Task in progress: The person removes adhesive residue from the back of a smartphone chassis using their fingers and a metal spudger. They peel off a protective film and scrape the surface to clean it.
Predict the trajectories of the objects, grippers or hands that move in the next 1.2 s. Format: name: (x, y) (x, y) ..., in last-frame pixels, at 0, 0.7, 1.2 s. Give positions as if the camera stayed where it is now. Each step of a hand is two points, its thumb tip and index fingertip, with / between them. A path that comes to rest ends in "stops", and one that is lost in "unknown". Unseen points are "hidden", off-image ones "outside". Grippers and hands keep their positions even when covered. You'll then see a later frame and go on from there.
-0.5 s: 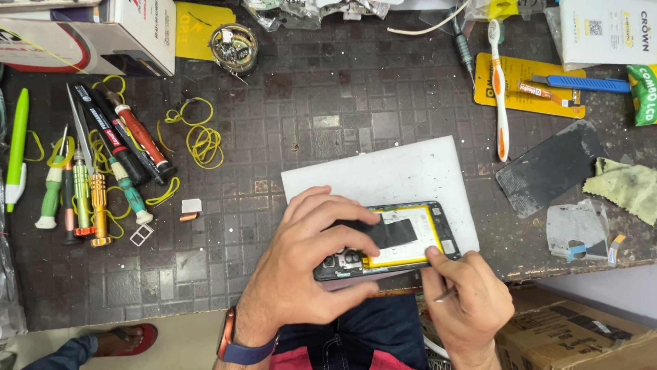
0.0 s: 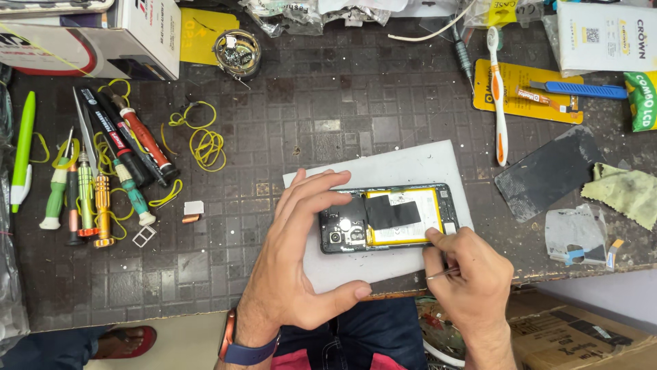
thin metal spudger: (441, 274) (427, 260) (432, 260)
left hand: (368, 290)/(343, 200) (403, 306)/(339, 277) (419, 266)/(380, 252)
right hand: (430, 242)/(434, 239) (432, 245)/(425, 228) (439, 244)/(431, 227)

